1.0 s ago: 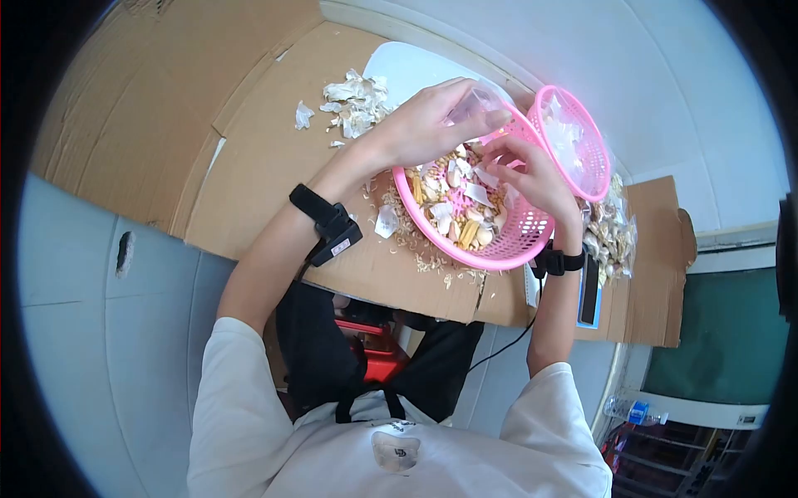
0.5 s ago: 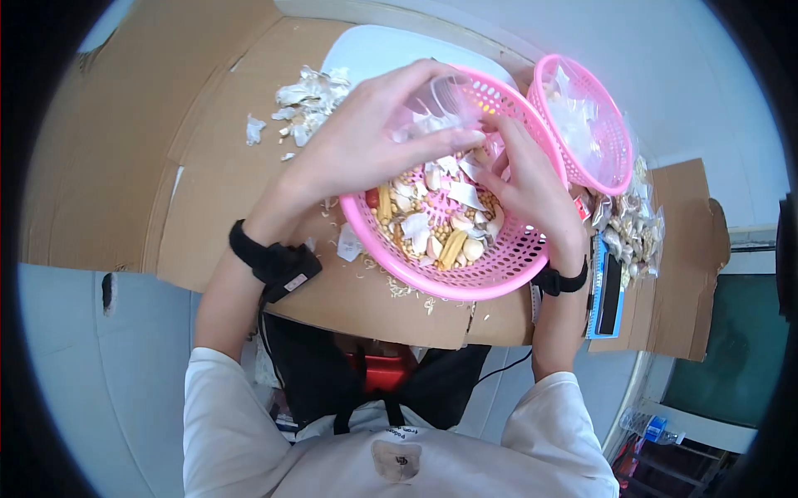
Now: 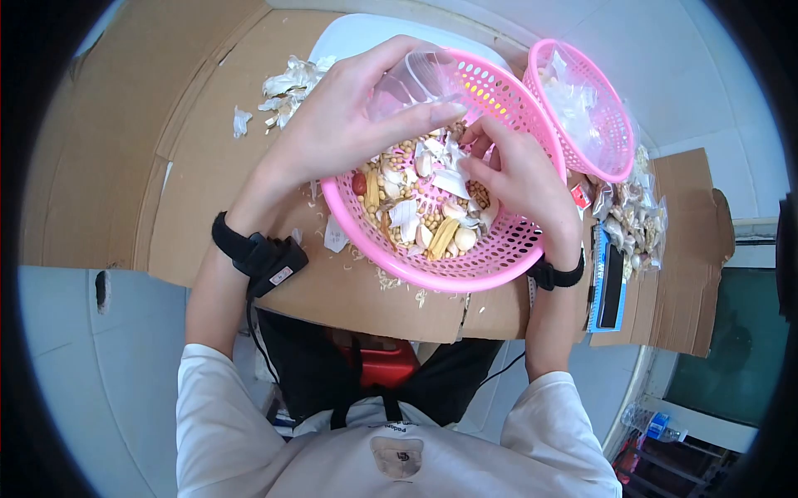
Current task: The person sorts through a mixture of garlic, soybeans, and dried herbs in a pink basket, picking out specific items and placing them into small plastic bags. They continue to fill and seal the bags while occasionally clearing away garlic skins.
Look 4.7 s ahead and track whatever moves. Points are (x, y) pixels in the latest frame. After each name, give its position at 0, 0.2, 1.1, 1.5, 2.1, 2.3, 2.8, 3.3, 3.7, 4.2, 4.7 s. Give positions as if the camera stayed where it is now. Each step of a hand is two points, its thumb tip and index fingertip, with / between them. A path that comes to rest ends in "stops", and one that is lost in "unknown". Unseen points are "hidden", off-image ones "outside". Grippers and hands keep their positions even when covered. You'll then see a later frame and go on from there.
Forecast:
small clear plastic cup: (411, 85) (411, 86) (411, 89) (411, 89) (415, 93) (421, 131) (405, 89) (302, 43) (307, 28) (410, 74) (427, 108)
white dried herb slice: (454, 149) (460, 145) (465, 114) (465, 113) (465, 113) (465, 113) (465, 113) (465, 113) (471, 109) (469, 113) (523, 83)
left hand: (441, 111)/(449, 59) (440, 114)/(450, 62) (437, 117)/(445, 68) (439, 120)/(449, 72) (438, 132)/(448, 78) (444, 170)/(464, 113) (439, 145)/(459, 79) (340, 36)/(310, 45) (361, 28)/(336, 16) (452, 108)/(433, 40) (439, 156)/(457, 69)
right hand: (467, 161)/(473, 146) (467, 148)/(474, 145) (477, 145)/(479, 133) (468, 176)/(468, 168) (482, 146)/(473, 133) (494, 141)/(466, 115) (486, 132)/(461, 96) (493, 121)/(479, 92) (491, 129)/(476, 106) (483, 138)/(485, 125) (533, 110)/(530, 98)

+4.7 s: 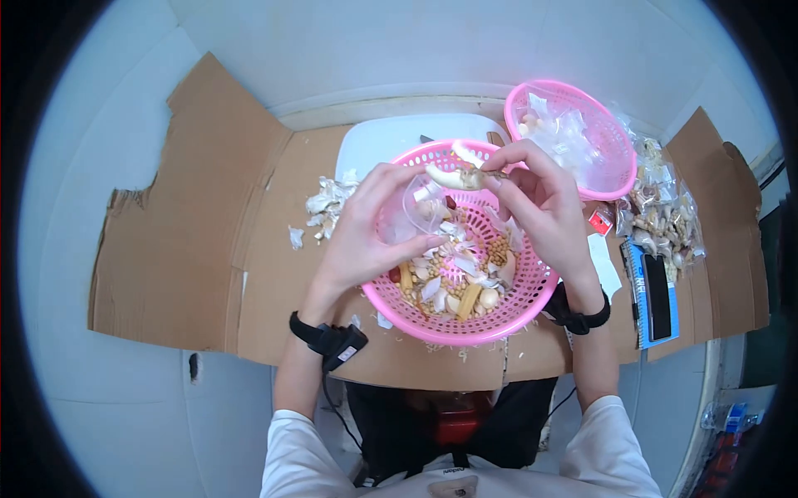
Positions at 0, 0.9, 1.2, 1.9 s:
white dried herb slice: (454, 178) (458, 237) (438, 243) (415, 236)
left hand: (436, 242)/(427, 170) (443, 251)/(436, 178) (442, 253)/(437, 183) (440, 244)/(443, 196)
right hand: (489, 182)/(486, 172) (485, 197)/(479, 182) (460, 230)/(458, 200) (483, 222)/(452, 202)

